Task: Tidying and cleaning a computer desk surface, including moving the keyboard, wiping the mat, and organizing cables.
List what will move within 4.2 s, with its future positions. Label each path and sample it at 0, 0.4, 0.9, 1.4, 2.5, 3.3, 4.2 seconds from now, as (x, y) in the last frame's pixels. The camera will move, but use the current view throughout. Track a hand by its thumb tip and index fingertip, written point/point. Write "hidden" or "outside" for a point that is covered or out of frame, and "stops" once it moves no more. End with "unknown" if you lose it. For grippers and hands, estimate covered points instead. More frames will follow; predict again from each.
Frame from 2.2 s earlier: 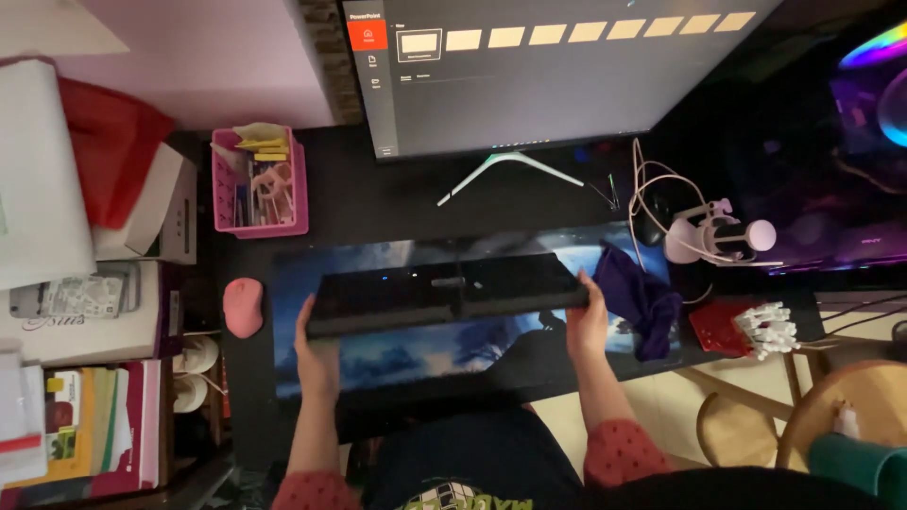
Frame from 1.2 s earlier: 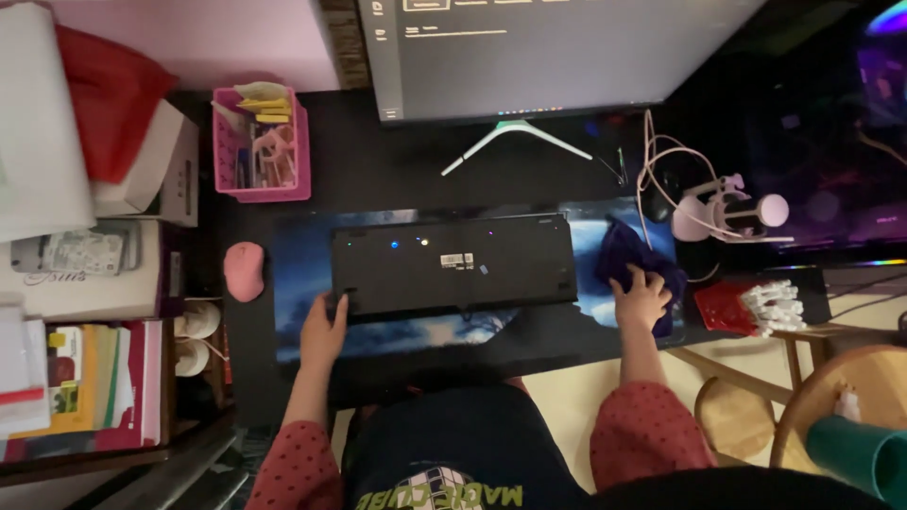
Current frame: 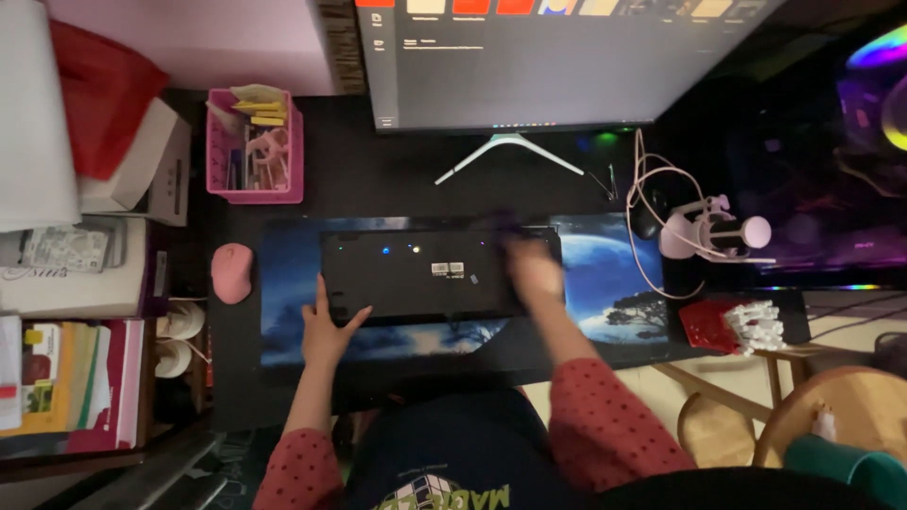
black RGB keyboard: (441, 273) (440, 272) (449, 276) (446, 272) (444, 276) (442, 276) (464, 296)
dark purple cloth: (510, 248) (480, 274) (322, 318) (321, 295) (369, 310) (627, 299) (632, 303)
left hand: (368, 308)/(315, 277) (358, 311)/(309, 289) (345, 322)/(329, 313) (346, 321)/(329, 314) (342, 323)/(325, 315) (347, 339)/(301, 295) (356, 265)/(332, 282)
right hand: (512, 260)/(510, 249) (492, 276)/(485, 264) (354, 310)/(335, 311) (345, 304)/(325, 290) (388, 334)/(378, 307) (619, 315)/(630, 281) (590, 273)/(599, 287)

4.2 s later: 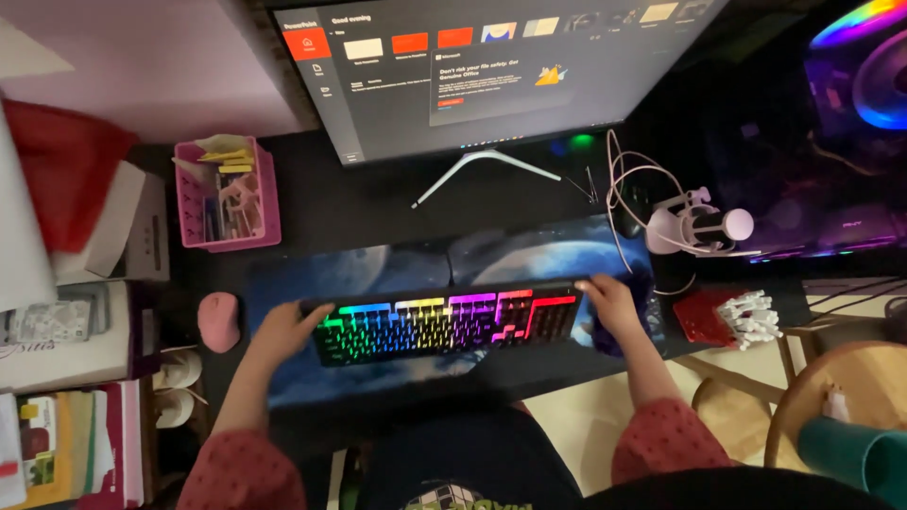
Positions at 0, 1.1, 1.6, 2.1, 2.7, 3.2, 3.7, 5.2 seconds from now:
black RGB keyboard: (448, 323) (455, 252) (439, 203) (452, 205) stops
pink microphone on stand: (694, 227) (694, 227) (694, 227) (689, 228) (757, 232) (851, 237) (589, 287) (533, 311)
pink microphone cable: (638, 191) (638, 191) (638, 191) (638, 191) (638, 191) (697, 188) (578, 194) (606, 171)
left hand: (334, 306)/(314, 324) (332, 271)/(334, 276) (328, 215)/(323, 218) (335, 248)/(325, 235) (391, 317)/(392, 302) (419, 350)/(423, 336) (522, 285)/(525, 257) (629, 172)/(632, 165)
right hand: (576, 283)/(587, 295) (579, 240)/(585, 238) (552, 195)/(557, 191) (694, 236)/(739, 213) (767, 248)/(824, 213) (870, 249)/outside (596, 292)/(644, 285) (691, 268)/(695, 259)

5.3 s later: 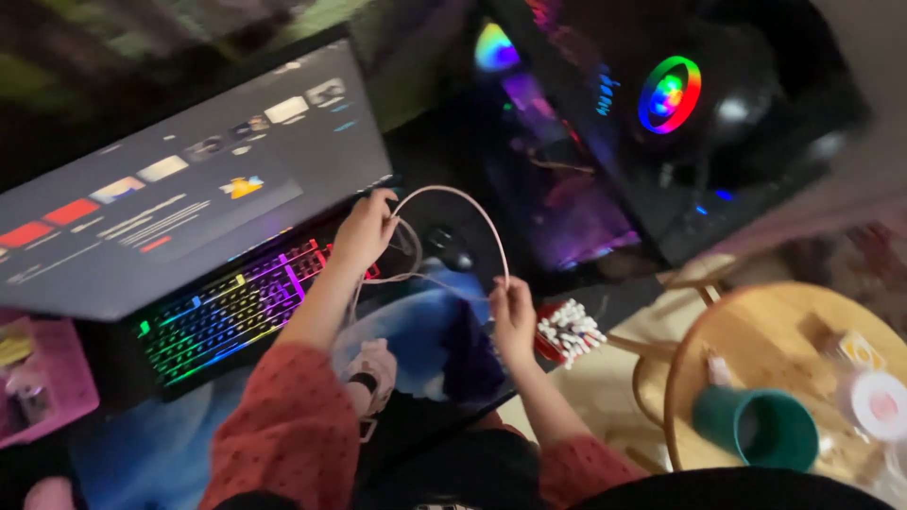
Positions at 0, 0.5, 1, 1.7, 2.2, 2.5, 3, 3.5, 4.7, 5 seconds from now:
pink microphone on stand: (370, 382) (370, 382) (377, 367) (344, 385) (181, 493) (183, 489) outside stops
pink microphone cable: (442, 193) (435, 248) (445, 241) (459, 278) (357, 331) (374, 312) (339, 309) (401, 361) (396, 274) (373, 299)
left hand: (397, 221)/(391, 200) (285, 413)/(273, 380) (355, 360)/(345, 343) (356, 419)/(337, 369) outside/(165, 474) outside/(141, 490) outside/(72, 491) (274, 422)/(279, 423) (216, 454)/(227, 437) (158, 425)/(170, 422)
right hand: (502, 290)/(499, 282) (470, 348)/(470, 340) (466, 361)/(466, 342) (440, 418)/(439, 412) (371, 360)/(366, 349) (432, 381)/(443, 350) (124, 502)/(94, 468) (380, 328)/(379, 318) (263, 394)/(256, 387) (255, 394)/(269, 381)

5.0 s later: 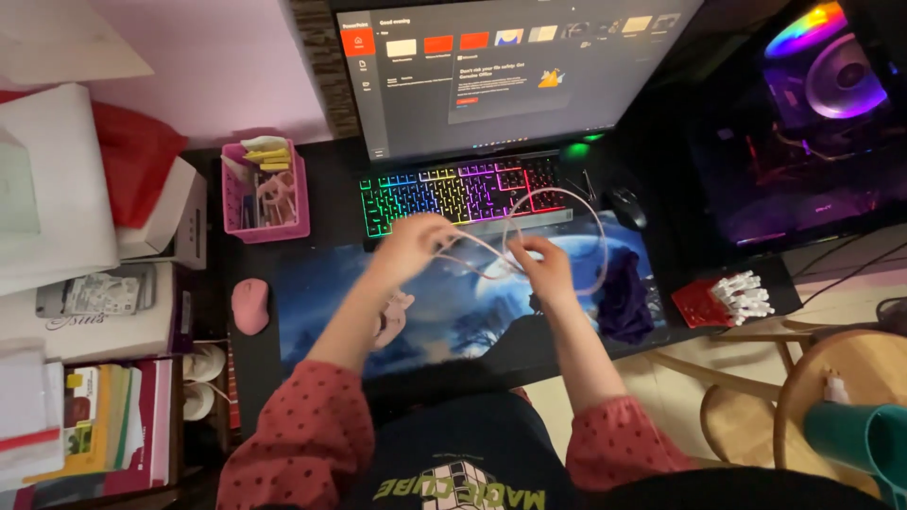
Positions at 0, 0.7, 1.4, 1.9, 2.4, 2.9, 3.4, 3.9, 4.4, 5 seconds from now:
dark purple cloth: (624, 296) (624, 296) (624, 296) (624, 296) (624, 296) (617, 277) (641, 242) (486, 230) (567, 253) (525, 240)
pink microphone cable: (517, 241) (473, 268) (458, 250) (485, 271) (565, 250) (528, 265) (514, 259) (497, 293) (508, 252) (356, 241)
left hand: (451, 232)/(457, 235) (404, 225)/(386, 166) (229, 144)/(282, 168) (374, 110)/(388, 103) (536, 81)/(530, 117) (500, 154)/(509, 156) (476, 194)/(481, 193) (459, 231)/(453, 232) (434, 196)/(438, 200) (545, 229)/(531, 166)
right hand: (509, 243)/(513, 241) (521, 269)/(515, 264) (542, 302)/(537, 289) (532, 300)/(553, 284) (531, 264)/(471, 234) (596, 276)/(623, 260) (649, 249)/(657, 230) (491, 258)/(496, 207) (566, 274)/(582, 243) (504, 265)/(525, 218)

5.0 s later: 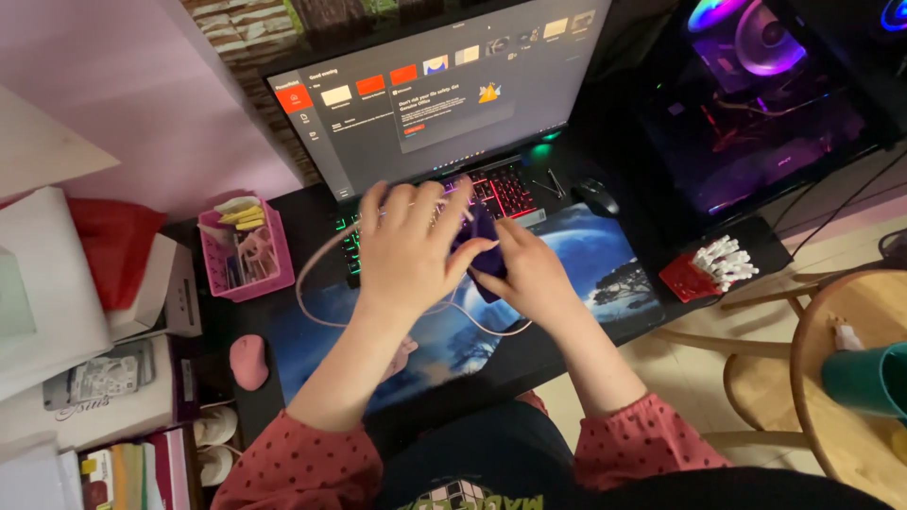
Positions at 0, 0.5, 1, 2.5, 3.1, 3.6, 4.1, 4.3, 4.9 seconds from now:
dark purple cloth: (485, 251) (530, 275) (585, 257) (505, 262) (459, 248) (372, 222) (481, 242) (477, 270) (533, 291)
pink microphone cable: (319, 283) (453, 250) (463, 254) (311, 271) (321, 275) (501, 268) (539, 292) (538, 291) (520, 262)
left hand: (490, 238)/(465, 182) (352, 203)/(334, 254) (346, 233)/(339, 252) (489, 227)/(497, 218) (479, 237)/(459, 235) (348, 225)/(373, 201) (483, 222)/(470, 230) (484, 269)/(498, 307) (496, 302)/(492, 317)
right hand: (475, 278)/(485, 229) (533, 287)/(538, 255) (600, 248)/(602, 235) (501, 271)/(503, 236) (505, 303)/(517, 250) (600, 288)/(589, 290) (540, 271)/(542, 279) (541, 252)/(537, 264) (538, 260)/(533, 259)

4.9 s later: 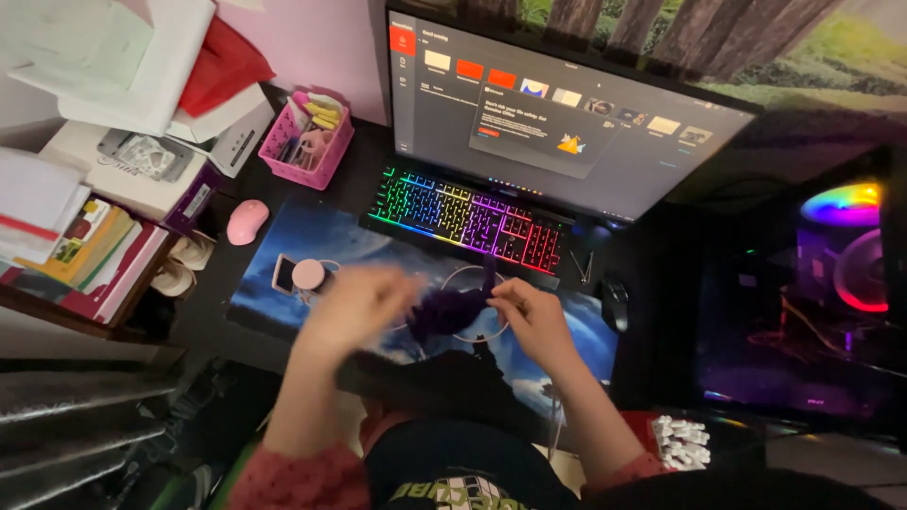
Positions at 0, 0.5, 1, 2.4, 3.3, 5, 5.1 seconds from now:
dark purple cloth: (451, 309) (461, 285) (485, 279) (432, 233) (383, 236) (410, 274) (412, 269)
pink microphone cable: (479, 290) (509, 283) (617, 332) (506, 209) (530, 205) (556, 246) (553, 244)
left hand: (416, 295)/(410, 307) (474, 289)/(463, 275) (490, 299)/(478, 273) (442, 243)/(434, 231) (407, 231)/(385, 237) (336, 291)/(320, 265) (287, 252)/(292, 266)
right hand: (495, 301)/(492, 297) (555, 280)/(550, 268) (528, 308)/(530, 271) (581, 192)/(567, 203) (488, 254)/(486, 230) (450, 254)/(449, 258) (455, 246)/(455, 250)

